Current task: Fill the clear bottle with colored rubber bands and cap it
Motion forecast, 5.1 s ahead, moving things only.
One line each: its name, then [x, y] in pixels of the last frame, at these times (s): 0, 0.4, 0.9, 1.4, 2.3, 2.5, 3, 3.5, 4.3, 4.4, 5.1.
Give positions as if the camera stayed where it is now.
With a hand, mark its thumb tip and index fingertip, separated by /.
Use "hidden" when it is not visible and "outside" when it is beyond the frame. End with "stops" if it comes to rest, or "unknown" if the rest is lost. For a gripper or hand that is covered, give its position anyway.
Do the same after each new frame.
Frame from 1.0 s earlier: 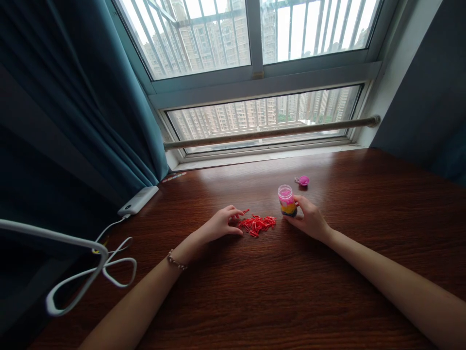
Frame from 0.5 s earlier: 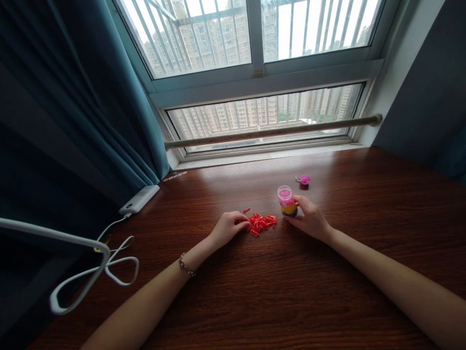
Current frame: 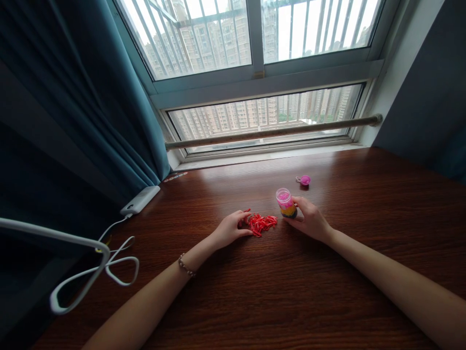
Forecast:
clear bottle of colored rubber bands: [286, 203] [286, 204] [286, 204] [281, 209] [279, 214] [279, 215] [279, 215] [281, 212] [281, 213] [281, 213] [273, 211]
left hand: [253, 234]/[254, 214] [254, 228]/[256, 225] [249, 220]/[248, 222] [250, 206]/[244, 207] [258, 206]/[259, 206] [260, 207]/[261, 208] [262, 209]/[265, 210] [258, 202]/[261, 193] [267, 218]/[270, 210] [268, 220]/[271, 210] [278, 222]/[278, 211]
right hand: [288, 216]/[287, 202] [287, 217]/[287, 202] [288, 217]/[287, 202] [288, 221]/[282, 203] [288, 225]/[278, 206] [287, 225]/[278, 206] [287, 226]/[278, 207] [288, 223]/[279, 204] [288, 224]/[279, 205] [287, 224]/[278, 205] [278, 234]/[275, 208]

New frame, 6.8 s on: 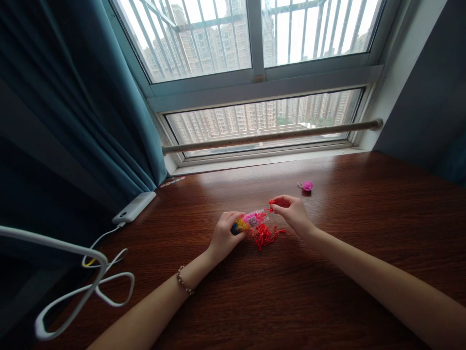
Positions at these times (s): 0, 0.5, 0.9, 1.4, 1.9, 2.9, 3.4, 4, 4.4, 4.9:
clear bottle of colored rubber bands: [248, 222] [248, 222] [244, 221] [245, 222] [241, 216] [242, 218] [235, 208] [240, 215] [239, 214] [245, 223]
bunch of red rubber bands: [265, 234] [265, 235] [262, 234] [262, 234] [262, 234] [262, 235] [262, 232] [262, 232] [266, 219] [266, 219]
left hand: [247, 230]/[247, 217] [248, 230]/[248, 217] [246, 227]/[244, 215] [247, 228]/[245, 214] [244, 224]/[241, 211] [245, 225]/[242, 212] [239, 219]/[236, 208] [243, 223]/[238, 210] [241, 222]/[238, 209] [247, 228]/[246, 214]
right hand: [271, 205]/[270, 203] [266, 212]/[267, 213] [268, 222]/[257, 213] [269, 224]/[256, 221] [272, 215]/[263, 205] [269, 221]/[260, 201] [259, 241]/[260, 224] [264, 233]/[262, 236] [266, 211]/[266, 208] [266, 214]/[267, 209]

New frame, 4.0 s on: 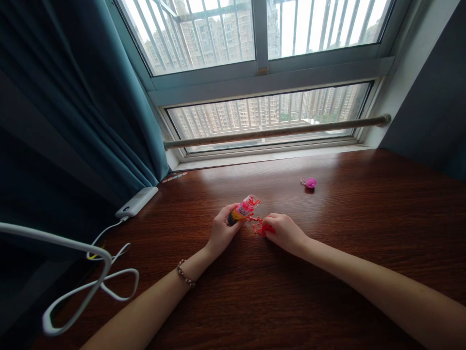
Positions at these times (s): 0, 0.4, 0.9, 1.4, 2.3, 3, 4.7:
clear bottle of colored rubber bands: [242, 211] [241, 211] [247, 220] [248, 219] [245, 215] [245, 217] hidden
bunch of red rubber bands: [264, 228] [269, 216] [268, 216] [266, 218] [262, 208] [259, 215] [266, 229]
left hand: [245, 219]/[241, 206] [243, 218]/[240, 206] [249, 225]/[249, 210] stops
right hand: [266, 230]/[264, 232] [269, 208]/[268, 205] [269, 211]/[270, 206] [268, 212]/[263, 215] [275, 203]/[267, 202] [265, 217]/[259, 204] [270, 215]/[267, 217]

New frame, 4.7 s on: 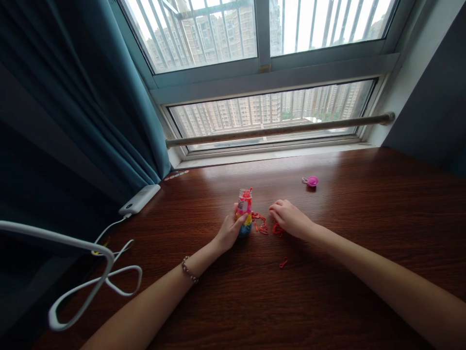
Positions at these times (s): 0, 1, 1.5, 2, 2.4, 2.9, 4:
bunch of red rubber bands: [268, 227] [269, 230] [272, 229] [267, 228] [266, 229] [266, 230] [274, 208]
right hand: [271, 213]/[269, 215] [270, 231]/[272, 240] [277, 223]/[278, 223] [272, 230]/[273, 229] [272, 218]/[265, 221] [265, 239]/[261, 235] [274, 202]/[274, 201]

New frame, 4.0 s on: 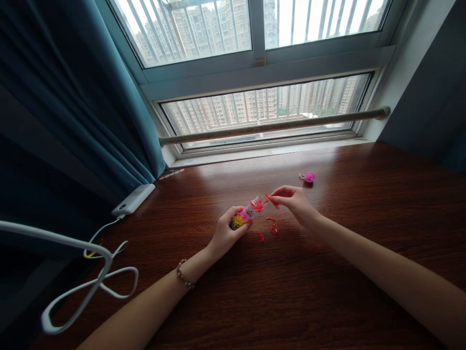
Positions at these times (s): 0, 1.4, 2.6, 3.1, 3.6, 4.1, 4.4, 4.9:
bunch of red rubber bands: [271, 204] [263, 206] [264, 210] [263, 209] [259, 209] [270, 230] [270, 230] [270, 225]
left hand: [251, 223]/[248, 213] [252, 223]/[250, 211] [254, 226]/[253, 212] [253, 226]/[253, 211] [252, 223]/[250, 209] [252, 224]/[251, 209] [247, 217]/[243, 205] [246, 216]/[242, 204]
right hand: [271, 199]/[272, 197] [271, 202]/[269, 202] [267, 203]/[269, 195] [266, 205]/[269, 205] [261, 205]/[258, 213] [259, 212]/[254, 210] [272, 193]/[267, 198] [265, 226]/[273, 221]

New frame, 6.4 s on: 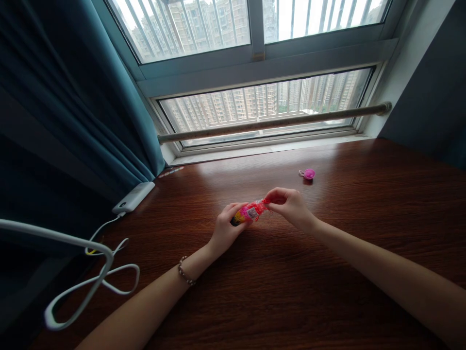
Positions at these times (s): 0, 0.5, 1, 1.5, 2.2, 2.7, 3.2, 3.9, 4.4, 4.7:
clear bottle of colored rubber bands: [247, 213] [248, 213] [245, 210] [247, 214] [243, 207] [237, 201] [242, 206] [245, 211] [245, 213] [242, 208]
bunch of red rubber bands: [263, 205] [261, 206] [256, 202] [255, 207] [251, 200] [242, 192] [250, 198] [253, 205] [254, 207] [251, 201]
left hand: [251, 220]/[250, 205] [252, 220]/[251, 205] [249, 217]/[247, 203] [251, 221]/[250, 205] [247, 215]/[243, 201] [241, 209]/[237, 198] [246, 214]/[242, 201] [249, 219]/[248, 204] [250, 220]/[248, 204] [247, 216]/[244, 201]
right hand: [265, 205]/[265, 203] [267, 202]/[263, 205] [268, 203]/[264, 196] [267, 215]/[259, 194] [269, 201]/[265, 193] [262, 221]/[258, 227] [273, 197]/[268, 196] [261, 210]/[256, 208] [258, 218]/[251, 211] [267, 205]/[258, 199]

